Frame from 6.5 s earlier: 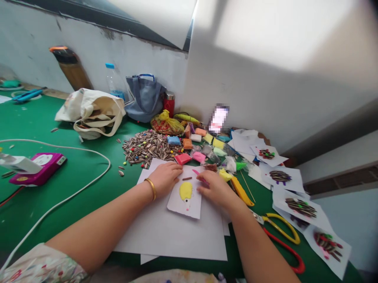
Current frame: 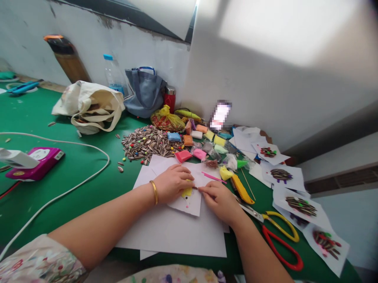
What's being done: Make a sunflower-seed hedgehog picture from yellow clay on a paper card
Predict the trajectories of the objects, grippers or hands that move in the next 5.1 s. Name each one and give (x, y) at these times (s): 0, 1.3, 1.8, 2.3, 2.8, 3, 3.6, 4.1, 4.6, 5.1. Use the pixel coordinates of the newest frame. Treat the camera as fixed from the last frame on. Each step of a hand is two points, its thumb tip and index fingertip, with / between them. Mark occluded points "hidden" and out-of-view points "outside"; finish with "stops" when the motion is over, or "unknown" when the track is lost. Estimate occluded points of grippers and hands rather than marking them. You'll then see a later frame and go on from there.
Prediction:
left hand: (190, 189)/(197, 188) (186, 181)/(195, 181) (184, 177)/(192, 176) stops
right hand: (204, 193)/(197, 190) (203, 192)/(195, 188) (201, 193)/(192, 186) (202, 193)/(192, 187) (200, 192)/(191, 186) (202, 191)/(192, 184) (202, 191)/(193, 186) (201, 193)/(191, 187) (200, 192)/(190, 186) (201, 191)/(191, 184)

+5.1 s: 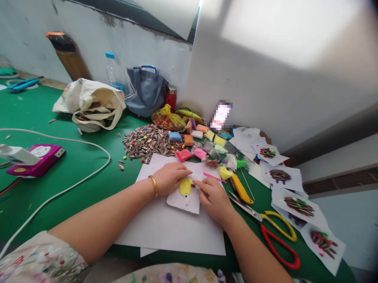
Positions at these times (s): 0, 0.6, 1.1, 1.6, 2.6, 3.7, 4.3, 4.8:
left hand: (185, 178)/(193, 174) (184, 177)/(193, 174) (184, 178)/(193, 174) (183, 175)/(191, 171) (181, 169)/(188, 165) (189, 173)/(188, 175) (190, 177)/(189, 176) (191, 179)/(194, 175)
right hand: (201, 190)/(192, 183) (201, 190)/(191, 184) (201, 192)/(190, 187) (203, 190)/(194, 182) (192, 172)/(189, 172) (192, 170)/(190, 171) (191, 173)/(189, 179) (192, 175)/(189, 180)

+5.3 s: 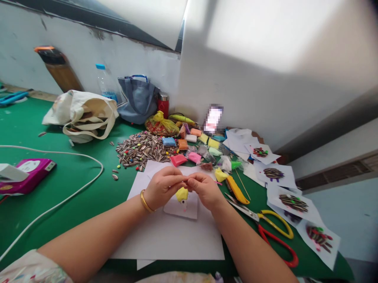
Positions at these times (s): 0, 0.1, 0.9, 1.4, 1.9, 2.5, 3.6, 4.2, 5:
small brown clay piece: (186, 182) (187, 182) (186, 179) (186, 180) (187, 180) (185, 179) (185, 180) (185, 180) (190, 192)
left hand: (185, 184)/(190, 179) (184, 183)/(190, 178) (185, 182)/(188, 176) (184, 180)/(188, 178) (184, 181)/(186, 179) (184, 181)/(187, 177) (184, 180)/(186, 177) (184, 181)/(187, 177) (178, 178)/(182, 177)
right hand: (188, 181)/(185, 183) (189, 178)/(184, 183) (187, 179)/(185, 180) (186, 179)/(184, 182) (188, 178)/(184, 180) (188, 179)/(186, 181) (187, 178)/(185, 179) (187, 179)/(185, 178) (193, 195)/(190, 193)

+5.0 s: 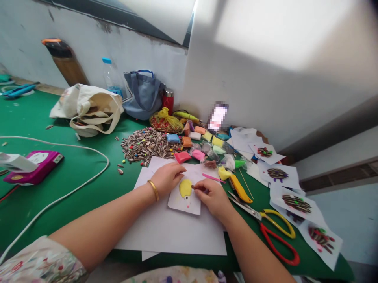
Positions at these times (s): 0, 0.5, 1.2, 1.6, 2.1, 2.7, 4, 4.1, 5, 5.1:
pink plastic clay knife: (212, 178) (212, 178) (212, 178) (212, 178) (212, 178) (212, 178) (207, 176) (211, 174) (197, 184) (197, 184)
left hand: (182, 174)/(186, 173) (182, 176)/(186, 174) (183, 176)/(186, 174) (182, 176)/(186, 174) (183, 176)/(185, 174) (182, 176)/(185, 174) (181, 177)/(189, 175) (179, 176)/(188, 174) (189, 191)/(197, 189) (189, 191)/(197, 189)
right hand: (196, 191)/(193, 189) (194, 194)/(192, 192) (202, 199)/(191, 191) (203, 199)/(191, 191) (203, 200)/(191, 192) (202, 200)/(191, 194) (211, 176)/(211, 179) (215, 175)/(214, 178) (203, 184)/(199, 184) (203, 184)/(199, 184)

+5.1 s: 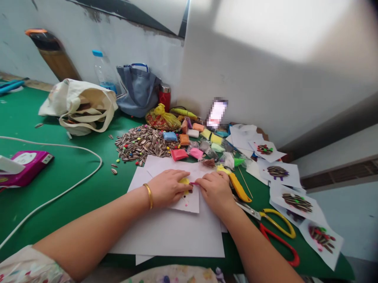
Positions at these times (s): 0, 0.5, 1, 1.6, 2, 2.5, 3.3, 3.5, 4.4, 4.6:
pink plastic clay knife: (194, 184) (194, 185) (194, 185) (194, 187) (194, 187) (202, 188) (193, 191) (193, 191) (194, 195) (194, 194)
left hand: (186, 192)/(194, 189) (186, 192)/(194, 189) (186, 192)/(194, 189) (185, 189)/(193, 184) (185, 190)/(194, 186) (186, 191)/(194, 188) (182, 198)/(192, 196) (181, 198)/(193, 196) (181, 195)/(193, 190) (182, 195)/(193, 191)
right hand: (200, 184)/(196, 184) (200, 184)/(196, 185) (199, 186)/(196, 187) (197, 188)/(198, 191) (196, 188)/(200, 192) (205, 187)/(204, 191) (197, 190)/(198, 194) (197, 190)/(198, 195) (198, 194)/(198, 198) (198, 193)/(200, 197)

